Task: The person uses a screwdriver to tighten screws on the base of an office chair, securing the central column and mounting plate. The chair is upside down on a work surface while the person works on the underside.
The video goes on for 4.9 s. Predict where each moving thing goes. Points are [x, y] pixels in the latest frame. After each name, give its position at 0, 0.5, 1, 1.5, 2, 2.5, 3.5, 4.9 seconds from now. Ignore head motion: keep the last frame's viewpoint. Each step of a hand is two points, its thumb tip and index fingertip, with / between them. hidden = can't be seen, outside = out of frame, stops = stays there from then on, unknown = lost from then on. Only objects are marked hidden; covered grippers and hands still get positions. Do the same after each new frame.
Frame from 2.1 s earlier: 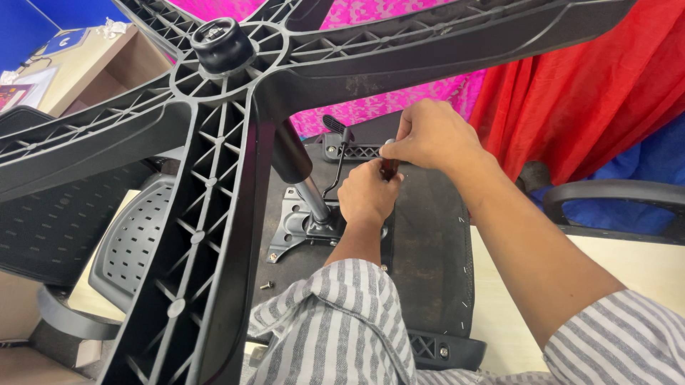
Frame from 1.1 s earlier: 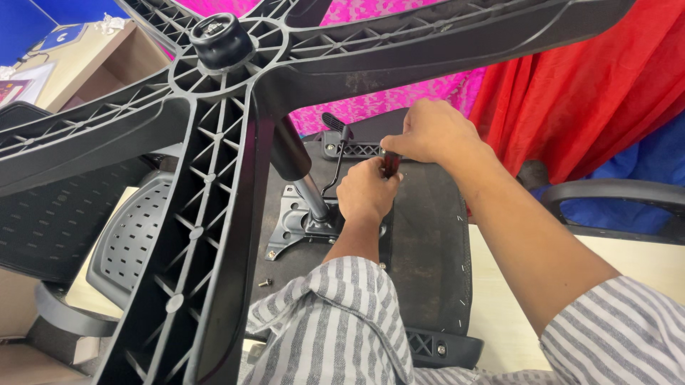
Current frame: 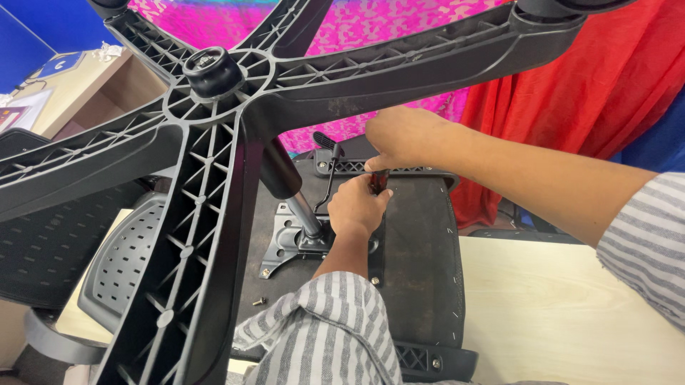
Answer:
right hand: [372, 172]/[393, 151] [371, 173]/[365, 150] [376, 172]/[362, 141] [369, 170]/[380, 148] [388, 180]/[391, 163] [352, 168]/[389, 156] [366, 178]/[375, 153] [383, 183]/[377, 175]

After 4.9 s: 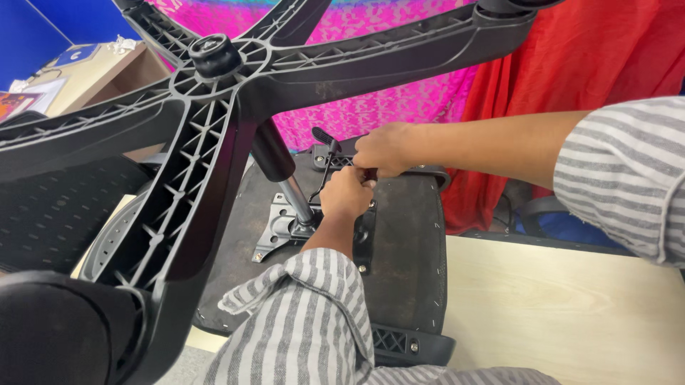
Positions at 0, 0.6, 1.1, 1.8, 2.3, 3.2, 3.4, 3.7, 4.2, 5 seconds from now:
red-handled screwdriver: [369, 175] [367, 174] [370, 177] [370, 174] [371, 183] [412, 217] [415, 202] [379, 218] [343, 279] [368, 294]
black office chair with wheeled base: [289, 188] [289, 188] [289, 188] [289, 188] [289, 188] [292, 191] [288, 195] [291, 193] [328, 206] [322, 186]
left hand: [372, 184]/[367, 179] [379, 187]/[366, 176] [383, 187]/[371, 179] [377, 185]/[371, 176] [381, 189]/[372, 183] [362, 179]/[356, 180] [359, 182]/[354, 184] [362, 207]/[356, 182] [292, 278]/[279, 246] [268, 283]/[266, 280]
right hand: [374, 175]/[368, 168] [372, 172]/[373, 164] [374, 168]/[376, 162] [382, 182]/[378, 163] [377, 180]/[381, 175] [413, 226]/[429, 210] [404, 219]/[417, 204] [364, 234]/[375, 215] [344, 290]/[344, 281] [350, 312]/[347, 296]

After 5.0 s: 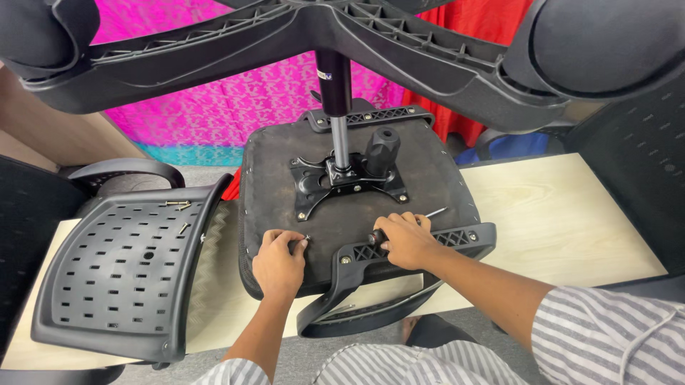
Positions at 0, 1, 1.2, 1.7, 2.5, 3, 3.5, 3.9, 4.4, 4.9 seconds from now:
red-handled screwdriver: [398, 228] [308, 186] [318, 189] [326, 198] [311, 163] [307, 162] [303, 163] [313, 162] [333, 192] [293, 136]
black office chair with wheeled base: [339, 137] [339, 137] [339, 137] [308, 137] [284, 143] [269, 137] stops
short silver screw: [306, 238] [262, 190] [250, 174] [265, 165] [271, 166] [270, 172] [271, 171] [272, 170] [270, 169] [268, 165]
left hand: [304, 241]/[300, 241] [283, 203]/[282, 205] [279, 180]/[262, 172] [205, 119]/[198, 92] [154, 82]/[195, 77] [280, 173]/[275, 159] [295, 207]/[285, 176] [298, 188]/[294, 169] [301, 184]/[302, 167] [296, 173]/[298, 170]
right hand: [386, 248]/[378, 236] [290, 197]/[292, 197] [285, 179]/[288, 182] [300, 169]/[303, 168] [305, 174]/[309, 168] [304, 177]/[308, 171] [293, 176]/[308, 172] [305, 169]/[309, 179] [304, 163]/[312, 177] [283, 125]/[298, 113]

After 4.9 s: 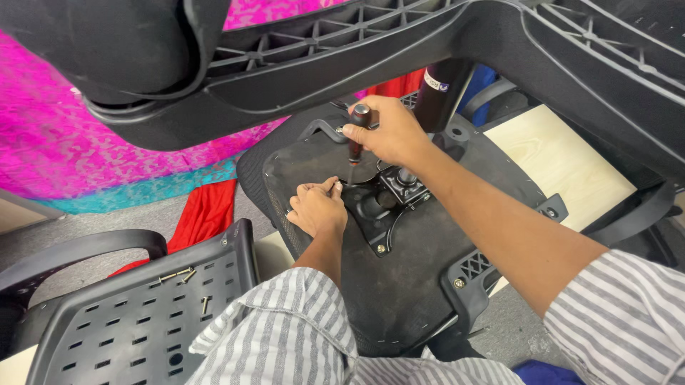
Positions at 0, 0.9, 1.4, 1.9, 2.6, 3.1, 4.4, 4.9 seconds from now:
red-handled screwdriver: [356, 142] [352, 140] [351, 134] [349, 137] [335, 136] [341, 137] [348, 136] [310, 131]
right hand: [346, 131]/[352, 115] [353, 131]/[349, 101] [349, 122]/[345, 97] [345, 126]/[338, 102] [335, 125]/[341, 107] [330, 124]/[352, 109] [325, 112]/[360, 84] [348, 112]/[348, 90]

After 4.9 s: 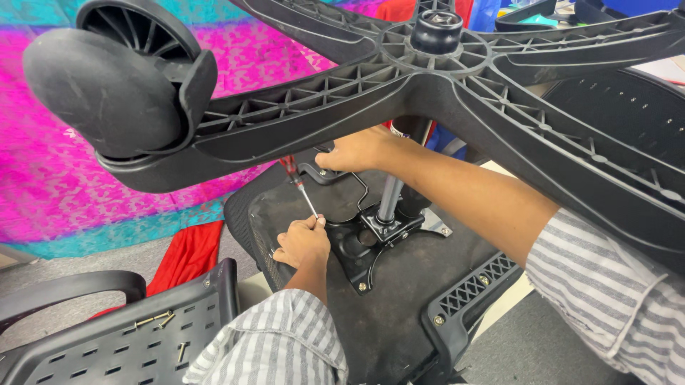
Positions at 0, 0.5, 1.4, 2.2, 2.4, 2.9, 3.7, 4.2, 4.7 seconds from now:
red-handled screwdriver: [294, 176] [338, 174] [325, 180] [333, 180] [333, 180] [323, 182] [321, 175] [328, 180] [331, 183]
right hand: [328, 160]/[329, 141] [322, 165]/[348, 154] [318, 186]/[326, 146] [328, 184]/[330, 151] [329, 186]/[332, 152] [326, 168]/[321, 152] [319, 158]/[323, 148] [309, 162]/[338, 146] [312, 165]/[320, 147]

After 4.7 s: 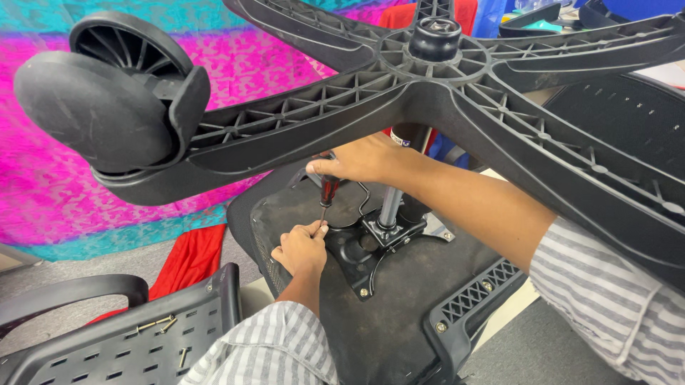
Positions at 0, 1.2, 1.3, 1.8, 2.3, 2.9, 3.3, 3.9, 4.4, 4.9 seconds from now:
left hand: [325, 227]/[323, 223] [323, 227]/[321, 226] [322, 227]/[322, 225] [323, 228]/[324, 226] [327, 228]/[324, 222] [333, 228]/[325, 222] [325, 217]/[321, 210] stops
right hand: [309, 172]/[318, 153] [324, 170]/[324, 154] [332, 165]/[341, 154] [334, 168]/[331, 156] [316, 175]/[323, 157] [300, 163]/[318, 145] [314, 156]/[329, 146] [309, 178]/[316, 157] [323, 172]/[320, 166] [320, 179]/[321, 155]

